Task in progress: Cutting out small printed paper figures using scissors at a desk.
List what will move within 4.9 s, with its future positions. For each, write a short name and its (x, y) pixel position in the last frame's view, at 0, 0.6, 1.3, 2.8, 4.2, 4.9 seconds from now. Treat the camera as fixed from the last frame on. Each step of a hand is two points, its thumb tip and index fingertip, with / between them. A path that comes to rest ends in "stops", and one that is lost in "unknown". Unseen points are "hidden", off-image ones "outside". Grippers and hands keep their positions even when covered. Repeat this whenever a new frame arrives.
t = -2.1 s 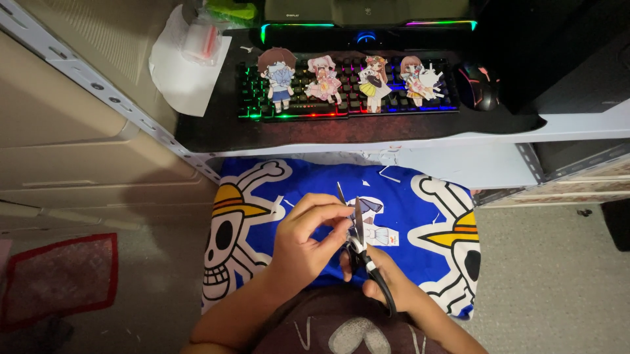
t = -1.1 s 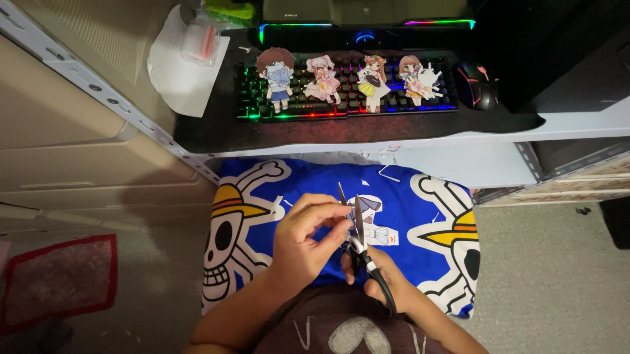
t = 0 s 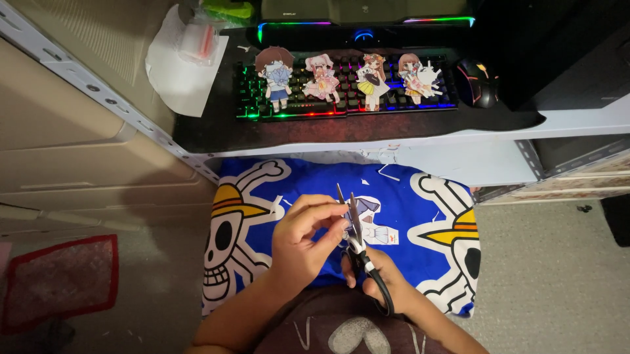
purple paper outfit cutout: (348, 227) (348, 228) (351, 225) (353, 214) stops
left hand: (345, 221)/(345, 209) (346, 222)/(347, 210) (348, 224)/(346, 211) (353, 229)/(341, 211) (347, 227)/(336, 235) (341, 224)/(334, 229)

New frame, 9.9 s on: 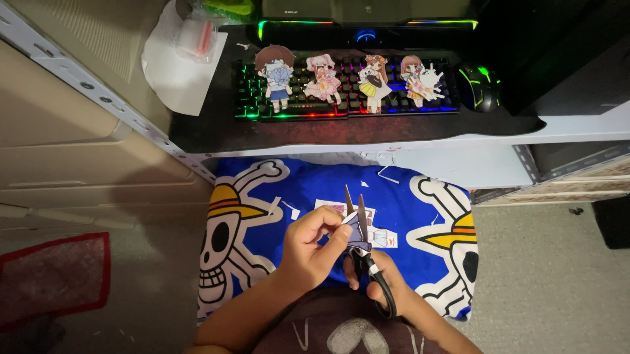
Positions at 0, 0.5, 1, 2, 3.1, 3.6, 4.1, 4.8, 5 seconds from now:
purple paper outfit cutout: (355, 231) (354, 233) (353, 236) (361, 239) (365, 237) (364, 239) (365, 242) stops
left hand: (346, 227)/(339, 240) (347, 228)/(337, 239) (343, 228)/(334, 240) (351, 230)/(343, 244) (359, 234)/(345, 250) (357, 231)/(343, 250) stops

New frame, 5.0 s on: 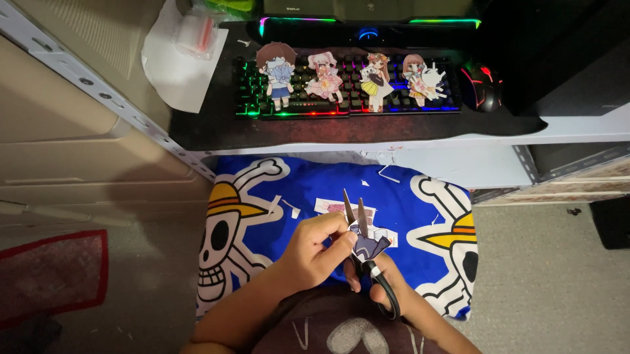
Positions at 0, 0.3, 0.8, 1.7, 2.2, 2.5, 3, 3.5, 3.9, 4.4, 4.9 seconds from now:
black-handled scissors: (363, 254) (365, 253) (367, 251) (374, 254) (418, 227) (390, 237) (378, 256) (380, 260) stops
purple paper outfit cutout: (366, 246) (369, 243) (372, 239) (355, 237) (371, 233) (360, 226) (361, 235) (360, 242) (358, 243) stops
left hand: (357, 235)/(342, 252) (360, 233)/(346, 252) (361, 232)/(349, 250) (343, 228)/(339, 236) (371, 248)/(377, 230) (353, 227)/(356, 219) (353, 227)/(355, 218) (360, 232)/(366, 221) (358, 231)/(364, 220) (358, 230)/(359, 222) (358, 229)/(352, 226)
right hand: (378, 291)/(355, 286) (379, 290)/(353, 289) (376, 289)/(347, 286) (387, 293)/(354, 279) (367, 252)/(376, 243) (378, 277)/(359, 253) (390, 300)/(368, 275) (400, 302)/(376, 287) stops

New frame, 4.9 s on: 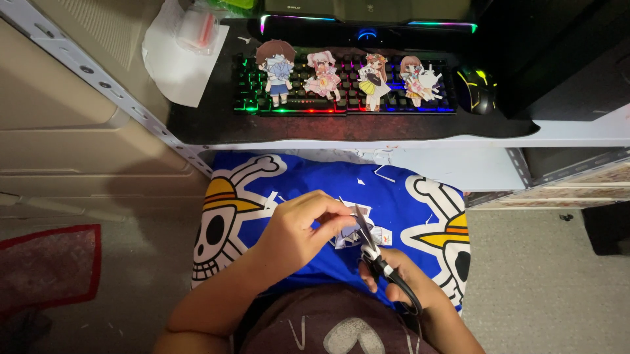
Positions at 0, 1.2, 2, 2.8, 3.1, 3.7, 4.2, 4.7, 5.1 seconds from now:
purple paper outfit cutout: (348, 233) (347, 233) (347, 233) (348, 233) (351, 234) (349, 228) (350, 227) (351, 225) (363, 233)
left hand: (352, 220)/(346, 217) (351, 221)/(349, 217) (348, 220)/(349, 219) (349, 218)/(349, 216) (355, 224)/(350, 218) (349, 220)/(349, 212) (350, 218)/(351, 210) (349, 219)/(349, 208) (355, 228)/(360, 217)

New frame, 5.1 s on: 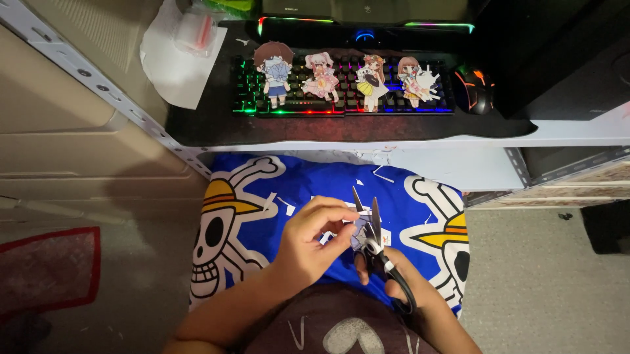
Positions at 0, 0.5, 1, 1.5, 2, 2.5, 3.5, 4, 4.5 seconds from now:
left hand: (353, 228)/(358, 216) (362, 234)/(359, 225) (360, 233)/(358, 224) (343, 221)/(346, 215) (353, 228)/(355, 223) (361, 235)/(359, 230) (358, 234)/(358, 229) stops
right hand: (395, 288)/(364, 277) (387, 285)/(355, 269) (385, 282)/(358, 271) (391, 273)/(364, 274) (385, 287)/(354, 270) (387, 284)/(352, 267) (387, 281)/(353, 266) (388, 280)/(360, 275) (387, 281)/(361, 272)

